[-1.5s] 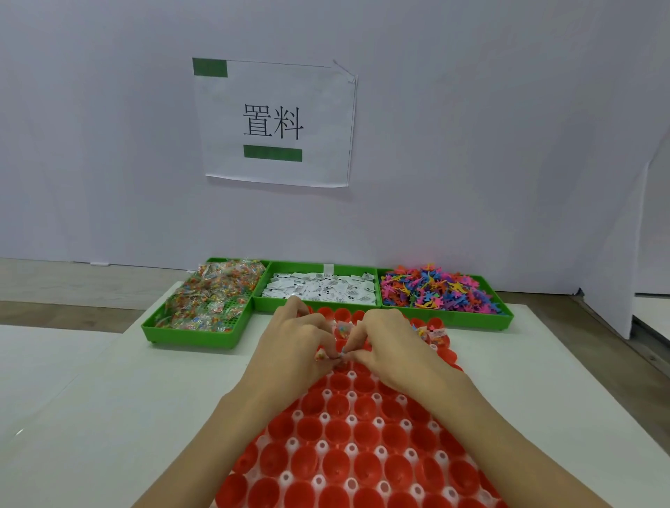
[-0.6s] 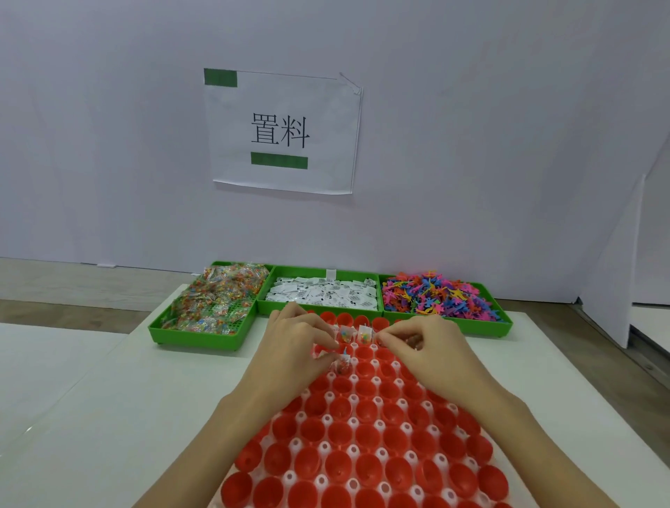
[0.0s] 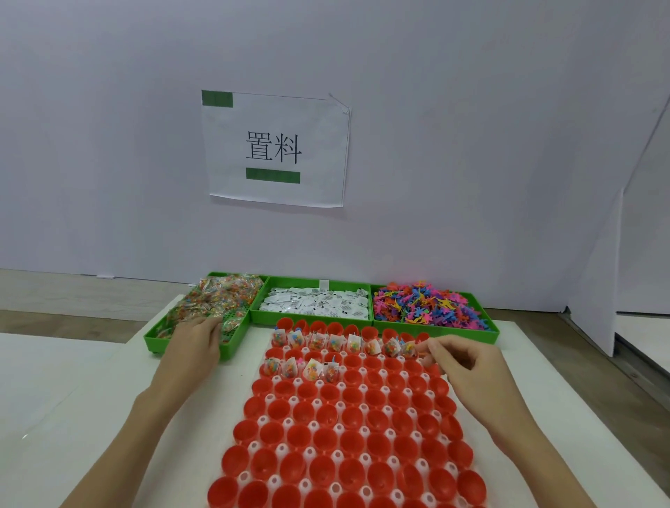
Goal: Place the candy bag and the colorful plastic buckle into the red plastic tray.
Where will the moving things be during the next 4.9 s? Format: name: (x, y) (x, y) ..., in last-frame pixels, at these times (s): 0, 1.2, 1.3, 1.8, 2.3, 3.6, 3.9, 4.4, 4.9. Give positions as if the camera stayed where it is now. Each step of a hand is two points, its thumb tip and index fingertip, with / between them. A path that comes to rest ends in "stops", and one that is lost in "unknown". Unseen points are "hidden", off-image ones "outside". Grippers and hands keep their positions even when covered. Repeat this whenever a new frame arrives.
clear candy bag: hidden (213, 304) (207, 303) (273, 325) (289, 346) (316, 354) (334, 370) (338, 376) (326, 369)
small white packet: hidden hidden hidden hidden hidden (342, 346) (344, 369) (343, 375) (330, 372)
left hand: (213, 330)/(217, 329) (208, 323)/(215, 302) (205, 322)/(209, 298) (279, 330)/(285, 312) (295, 348)/(294, 345) (315, 361)/(310, 357) (331, 372)/(319, 375) (335, 383)/(331, 370) (323, 379)/(322, 367)
right hand: (431, 341)/(416, 348) (430, 342)/(417, 350) (431, 342)/(418, 350) (425, 344)/(412, 355) (354, 313)/(349, 320) (350, 349)/(353, 367) (347, 375)/(349, 393) (344, 382)/(346, 399) (380, 348)/(366, 350)

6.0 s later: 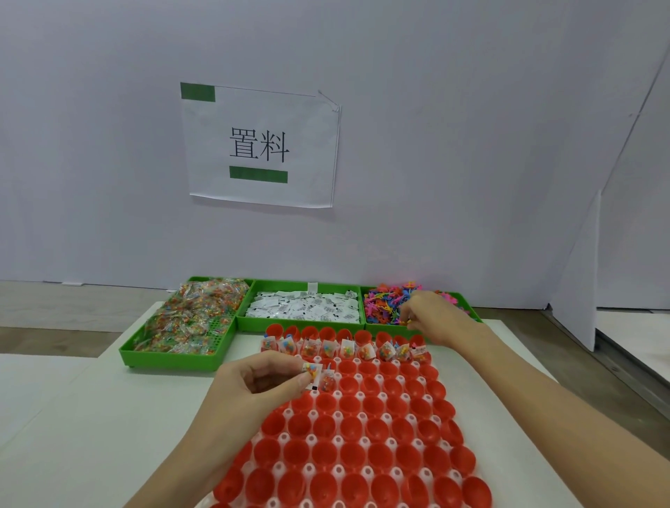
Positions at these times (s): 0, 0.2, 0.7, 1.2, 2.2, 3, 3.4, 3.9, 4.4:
clear candy bag: (311, 374) (310, 374) (309, 371) (336, 391) (350, 370) (346, 381) stops
small white packet: (314, 377) (314, 376) (312, 374) (340, 392) (353, 375) (346, 383) stops
yellow plastic buckle: hidden hidden (400, 303) (355, 377) (358, 361) (353, 369) (349, 373) stops
left hand: (310, 382)/(306, 371) (310, 381)/(305, 371) (310, 379)/(304, 369) (338, 396)/(327, 386) (352, 378)/(352, 365) (351, 377)/(353, 374) (348, 374)/(347, 375) (346, 380)/(348, 382) (350, 369)/(351, 366)
right hand: (410, 325)/(402, 316) (410, 322)/(402, 317) (405, 301)/(401, 298) (360, 382)/(362, 377) (358, 376)/(359, 365) (351, 378)/(351, 374) (351, 372)/(346, 369) (354, 385)/(355, 377) (351, 367)/(351, 372)

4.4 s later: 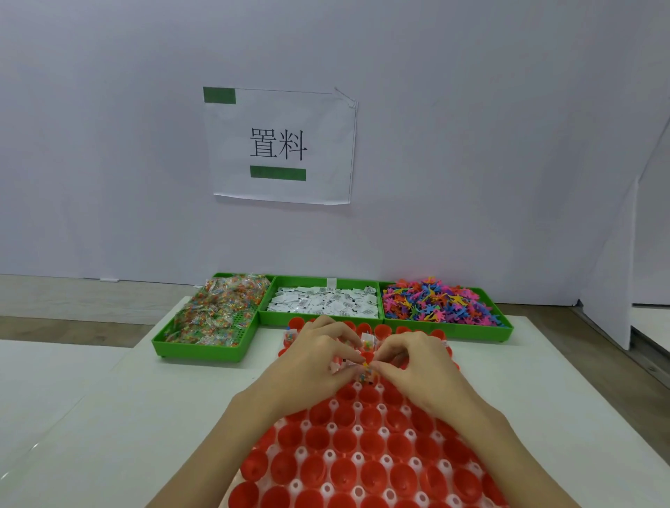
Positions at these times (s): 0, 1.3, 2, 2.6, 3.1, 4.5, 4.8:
clear candy bag: hidden hidden (215, 293) (294, 338) (302, 344) (307, 355) (331, 367)
small white packet: hidden hidden hidden hidden hidden (358, 297) (393, 349)
left hand: (367, 363)/(368, 360) (234, 334)/(219, 338) (213, 261)/(208, 273) (292, 337)/(300, 319) (304, 349)/(305, 331) (314, 361)/(312, 348) (338, 371)/(330, 360)
right hand: (369, 361)/(369, 365) (431, 347)/(425, 358) (443, 339)/(438, 349) (440, 339)/(433, 349) (362, 297)/(358, 297) (358, 295)/(356, 293) (398, 349)/(396, 344)

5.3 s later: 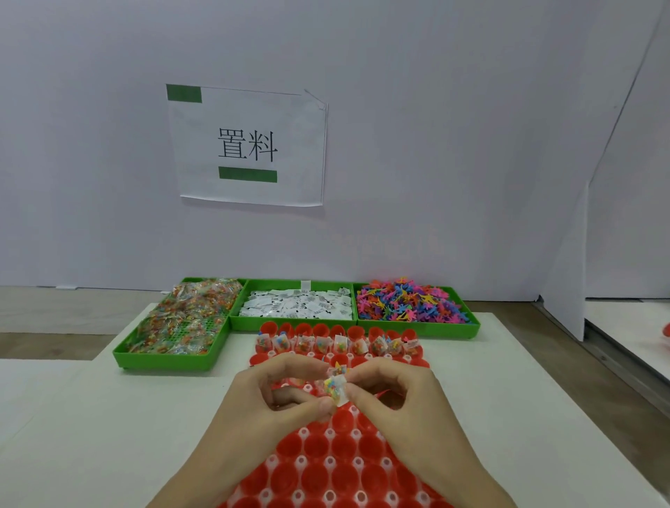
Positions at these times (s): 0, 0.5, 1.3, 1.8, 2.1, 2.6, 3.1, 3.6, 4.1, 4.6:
clear candy bag: (331, 386) (319, 382) (300, 372) (309, 378) (327, 397) (332, 402) (371, 358) (367, 370) (362, 377) (364, 378)
small white packet: (338, 391) (319, 384) (302, 375) (310, 381) (330, 402) (331, 403) (371, 362) (369, 368) (366, 374) (364, 379)
pink plastic buckle: hidden hidden hidden (384, 316) (330, 380) (337, 394) (376, 347) (368, 360) (363, 364) (363, 363)
left hand: (333, 406)/(327, 369) (325, 400)/(320, 381) (306, 384)/(299, 369) (314, 390)/(306, 369) (333, 409)/(324, 394) (340, 415)/(326, 400) (374, 353)/(371, 353) (367, 368)/(364, 363) (366, 370)/(370, 366) (367, 362)/(367, 362)
right hand: (346, 386)/(342, 386) (346, 385)/(331, 382) (411, 312)/(418, 320) (382, 316)/(382, 311) (331, 390)/(329, 387) (336, 408)/(334, 400) (376, 358)/(373, 352) (367, 370)/(367, 362) (366, 369)/(358, 368) (363, 366)/(357, 364)

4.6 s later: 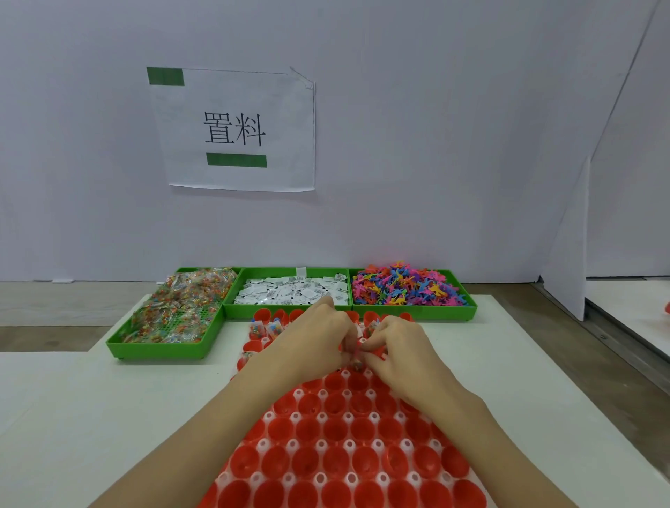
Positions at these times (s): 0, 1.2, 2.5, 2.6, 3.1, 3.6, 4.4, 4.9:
clear candy bag: hidden (177, 317) (274, 347) (270, 346) (266, 348) (292, 358) (314, 380) (292, 366)
small white packet: hidden hidden hidden hidden (337, 299) (345, 321) (317, 376) (297, 365)
left hand: (359, 346)/(360, 346) (187, 329)/(183, 322) (272, 353)/(284, 331) (268, 352)/(279, 331) (262, 352)/(273, 334) (288, 364)/(283, 356) (310, 390)/(312, 371) (292, 377)/(288, 372)
right hand: (356, 350)/(350, 349) (378, 329)/(369, 341) (328, 286)/(325, 285) (326, 284)/(329, 284) (333, 301)/(341, 296) (351, 325)/(346, 317) (322, 384)/(316, 381) (399, 285)/(390, 287)

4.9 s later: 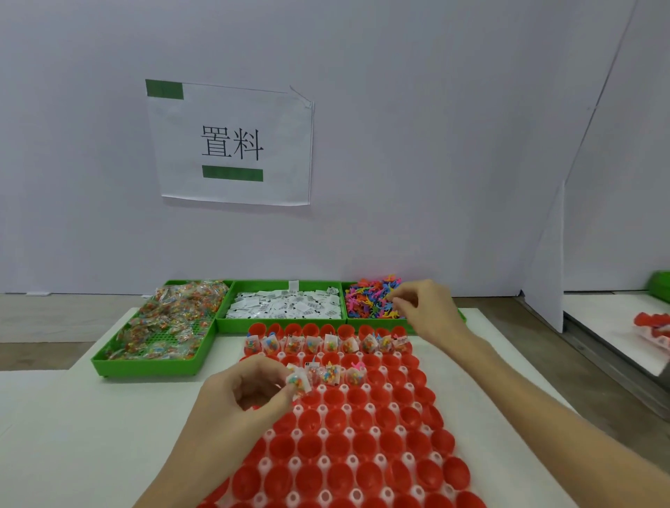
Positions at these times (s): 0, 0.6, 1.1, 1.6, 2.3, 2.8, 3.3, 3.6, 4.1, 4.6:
clear candy bag: (295, 381) (289, 380) (292, 383) (318, 402) (356, 369) (385, 364) (379, 372) (379, 373) (378, 374) (371, 376)
small white packet: (300, 380) (294, 378) (297, 381) (323, 400) (355, 368) (385, 363) (379, 372) (379, 373) (378, 374) (371, 376)
yellow plastic buckle: hidden hidden (398, 297) (343, 382) (363, 364) (387, 361) (381, 368) (381, 369) (380, 368) (374, 370)
left hand: (295, 392)/(292, 387) (287, 387)/(283, 388) (290, 392)/(287, 392) (315, 407)/(312, 399) (359, 382)/(354, 369) (390, 363)/(383, 362) (381, 372)/(376, 371) (383, 374)/(383, 366) (379, 368)/(377, 355) (382, 360)/(375, 357)
right hand: (395, 299)/(386, 301) (403, 309)/(398, 306) (401, 301)/(406, 300) (341, 391)/(345, 383) (365, 378)/(362, 369) (387, 370)/(388, 361) (377, 375)/(380, 369) (380, 368)/(376, 366) (381, 370)/(376, 366) (373, 366)/(370, 363)

